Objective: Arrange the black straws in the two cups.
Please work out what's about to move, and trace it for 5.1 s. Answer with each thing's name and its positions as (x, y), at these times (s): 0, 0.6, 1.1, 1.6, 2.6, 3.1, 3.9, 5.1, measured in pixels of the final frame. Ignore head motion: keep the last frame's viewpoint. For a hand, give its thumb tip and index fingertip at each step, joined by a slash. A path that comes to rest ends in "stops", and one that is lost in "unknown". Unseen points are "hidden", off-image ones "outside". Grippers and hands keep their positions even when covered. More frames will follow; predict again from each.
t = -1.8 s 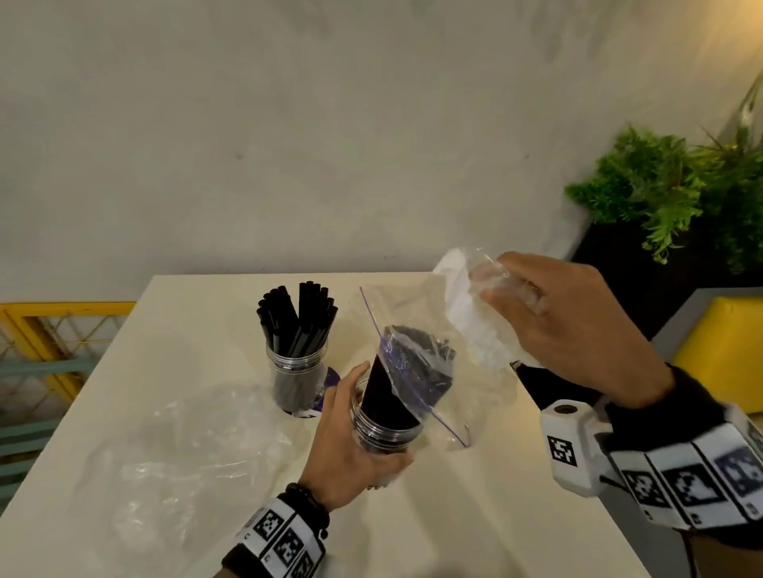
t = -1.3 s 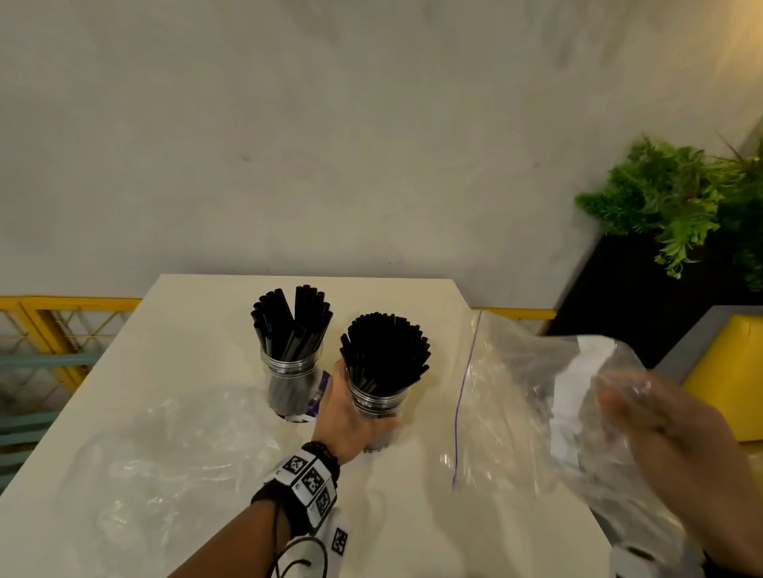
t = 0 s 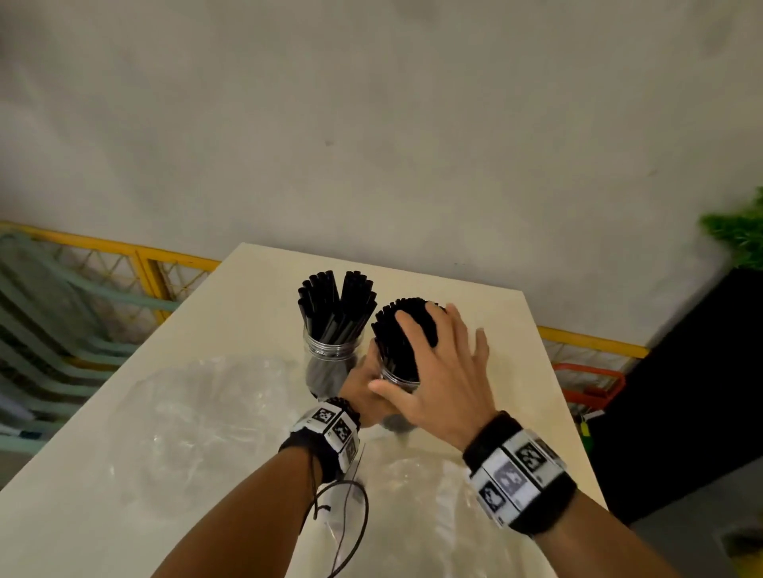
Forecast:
transparent cup: (401, 403) (403, 396) (406, 398) (406, 398) (409, 399) (409, 397) (410, 398) (413, 389)
bunch of thin black straws: (401, 334) (427, 342) (427, 346) (409, 346) (422, 338) (419, 356) (414, 346) (424, 348)
left hand: (422, 393)/(396, 338) (411, 410)/(398, 333) (411, 409)/(402, 334) (411, 409)/(402, 335) (411, 414)/(405, 336) (412, 416)/(407, 334) (414, 415)/(408, 335) (418, 404)/(411, 328)
right hand: (372, 384)/(400, 316) (428, 284)/(433, 290) (422, 308)/(451, 317) (385, 332)/(403, 303) (442, 319)/(426, 292) (415, 306)/(431, 307) (394, 296)/(429, 275) (423, 309)/(435, 316)

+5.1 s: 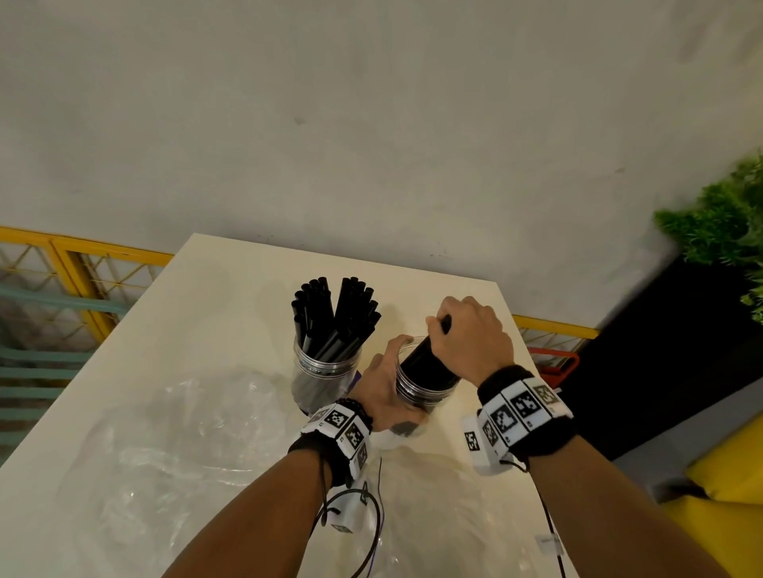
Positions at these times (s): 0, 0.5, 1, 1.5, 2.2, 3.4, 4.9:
bunch of thin black straws: (430, 360) (428, 352) (442, 348) (427, 359) (422, 347) (429, 357) (428, 336)
left hand: (424, 417)/(410, 335) (430, 419)/(412, 338) (431, 417)/(414, 336) (428, 416)/(413, 335) (429, 417)/(411, 336) (430, 417)/(414, 335) (385, 417)/(380, 410)
right hand: (429, 319)/(440, 325) (404, 343)/(421, 309) (460, 280)/(452, 294) (431, 318)/(430, 328) (410, 335)/(430, 323) (425, 317)/(429, 325) (424, 285)/(420, 290)

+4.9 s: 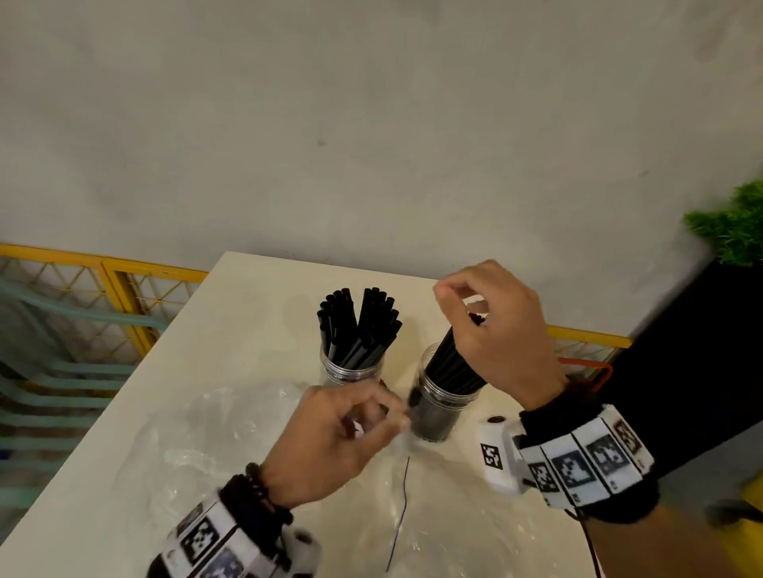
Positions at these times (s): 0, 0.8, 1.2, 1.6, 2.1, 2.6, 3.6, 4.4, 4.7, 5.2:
bunch of thick black straws: (358, 329) (348, 335) (344, 330) (360, 340) (346, 339) (357, 332) (360, 329) (371, 329) (352, 334) (350, 336)
left hand: (409, 420)/(404, 413) (371, 392)/(340, 329) stops
right hand: (443, 292)/(440, 297) (334, 308)/(351, 300) (312, 353)/(324, 301) (328, 295)/(364, 298) (312, 317)/(339, 297) (352, 269)/(351, 275) (361, 259)/(367, 283) (370, 245)/(369, 265) (330, 290)/(346, 281) (329, 310)/(344, 291)

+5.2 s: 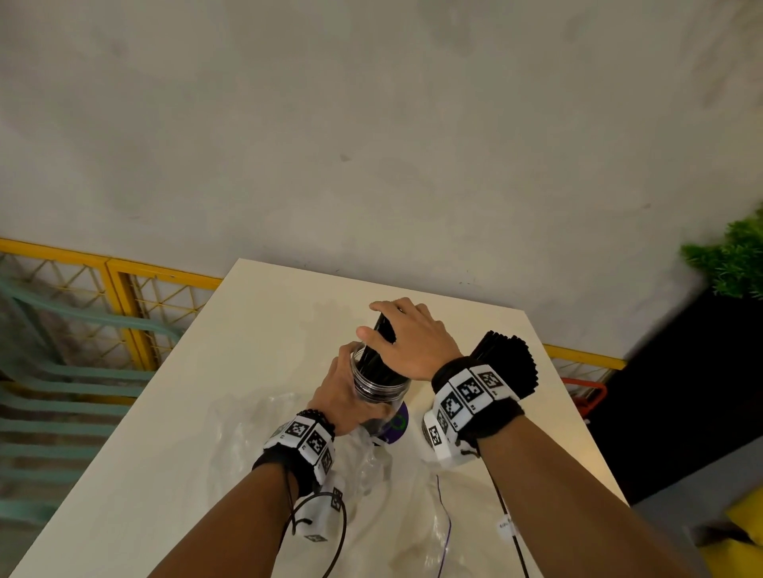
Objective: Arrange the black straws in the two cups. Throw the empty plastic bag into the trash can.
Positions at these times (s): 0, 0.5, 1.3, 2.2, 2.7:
clear zip bag with purple seal: (471, 524) (471, 524) outside outside outside
clear plastic bag: (248, 443) (248, 443) (287, 577) outside hidden
bunch of thick black straws: (380, 352) (396, 347) (396, 347) (396, 347) hidden
left hand: (397, 411)/(366, 345) (391, 415)/(330, 338) outside/(283, 469) outside outside
right hand: (364, 325)/(373, 306) (450, 359)/(458, 381) outside/(481, 555) outside outside

